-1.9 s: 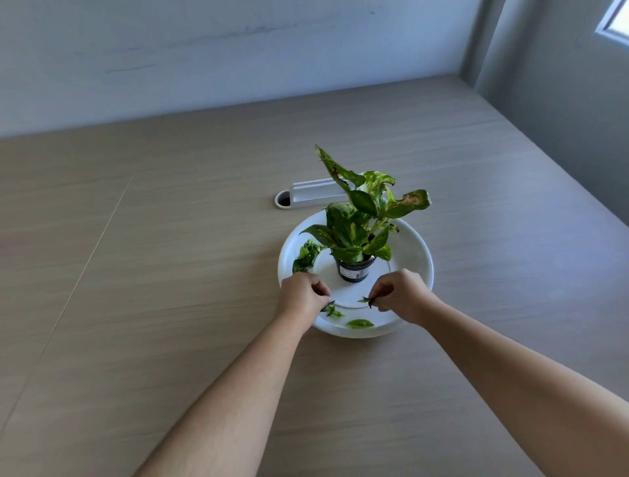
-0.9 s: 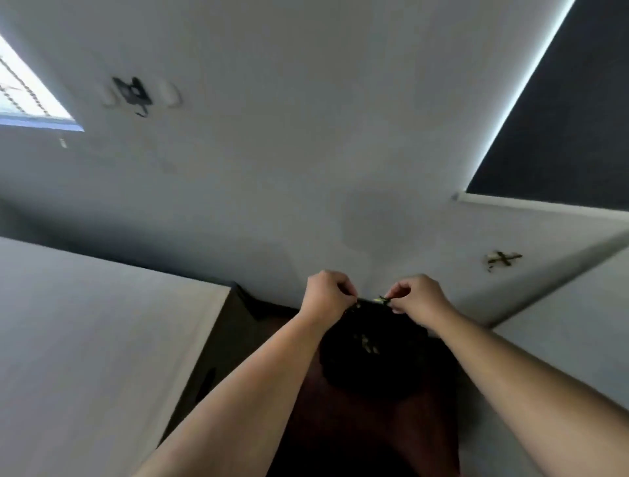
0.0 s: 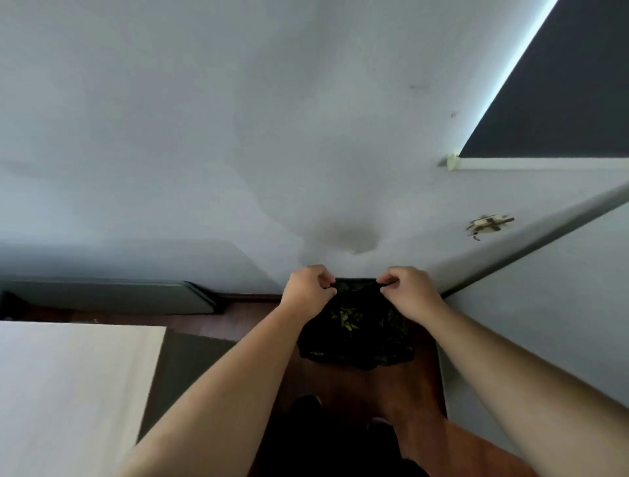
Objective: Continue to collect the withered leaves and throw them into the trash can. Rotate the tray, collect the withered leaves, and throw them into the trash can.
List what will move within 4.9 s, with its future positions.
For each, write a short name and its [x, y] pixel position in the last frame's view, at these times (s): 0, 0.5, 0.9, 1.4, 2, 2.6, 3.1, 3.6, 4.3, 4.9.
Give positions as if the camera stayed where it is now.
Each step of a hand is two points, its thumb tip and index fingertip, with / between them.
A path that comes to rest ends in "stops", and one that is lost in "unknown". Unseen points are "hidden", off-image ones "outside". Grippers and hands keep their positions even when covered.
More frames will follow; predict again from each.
small green leaf scraps: outside outside outside outside outside outside outside [337, 309] hidden hidden
narrow green leaf: outside outside outside outside outside outside [162, 409] [384, 312] hidden hidden
left hand: [333, 290]/[332, 284] [54, 412]/[56, 398] outside outside outside outside outside [333, 313]/[332, 312] [285, 294]/[278, 282] outside
right hand: [383, 290]/[378, 284] [148, 344]/[140, 346] outside outside outside outside [179, 406]/[166, 420] [388, 314]/[388, 314] [333, 279]/[326, 281] outside

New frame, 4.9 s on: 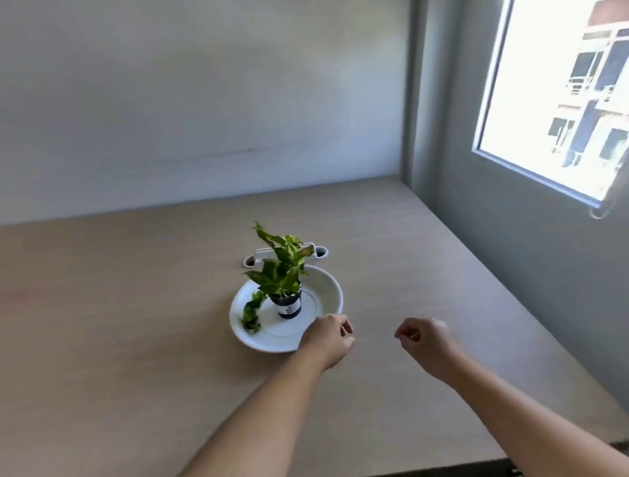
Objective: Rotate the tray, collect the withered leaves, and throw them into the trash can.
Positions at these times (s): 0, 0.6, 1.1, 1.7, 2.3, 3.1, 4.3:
clump of dark green leaves: [253, 312] [253, 312] [253, 312] [253, 312] [283, 348] [288, 332] outside
bunch of withered leaf pieces: hidden hidden hidden hidden [290, 341] [311, 316] outside
left hand: [351, 336]/[351, 332] [246, 341]/[249, 334] [244, 335]/[253, 329] [250, 344]/[256, 334] [269, 340]/[276, 335] [274, 324]/[281, 325] outside
right hand: [406, 339]/[396, 343] [276, 351]/[276, 347] [290, 348]/[288, 340] [300, 347]/[293, 342] [286, 343]/[296, 337] [311, 317]/[311, 316] outside

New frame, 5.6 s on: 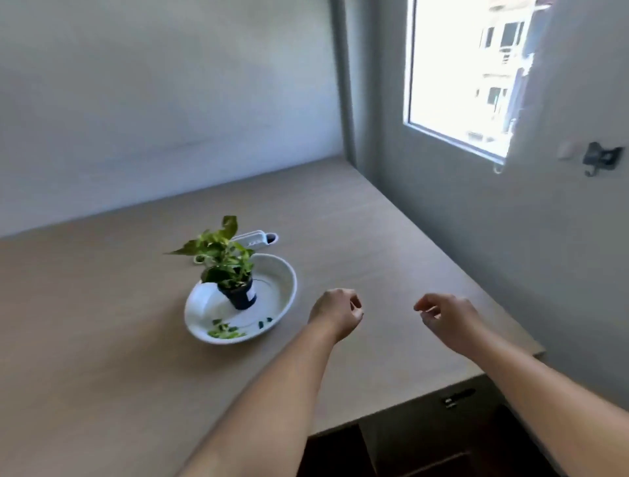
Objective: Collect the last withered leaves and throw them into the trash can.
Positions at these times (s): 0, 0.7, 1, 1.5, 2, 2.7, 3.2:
small yellow-green leaf bits: [219, 327] [219, 327] [218, 328] [202, 320] [193, 322] [278, 323] outside
light green leaf pieces: [229, 334] [229, 334] [232, 335] [220, 329] [219, 333] [321, 304] outside
left hand: [360, 309]/[361, 309] [221, 336]/[220, 318] [212, 331]/[216, 324] [201, 317]/[207, 316] [193, 323]/[196, 320] [280, 325]/[281, 321] outside
right hand: [425, 314]/[415, 312] [235, 327]/[256, 311] [246, 328]/[243, 322] [232, 336]/[221, 323] [233, 332]/[231, 337] [328, 315]/[328, 312] outside

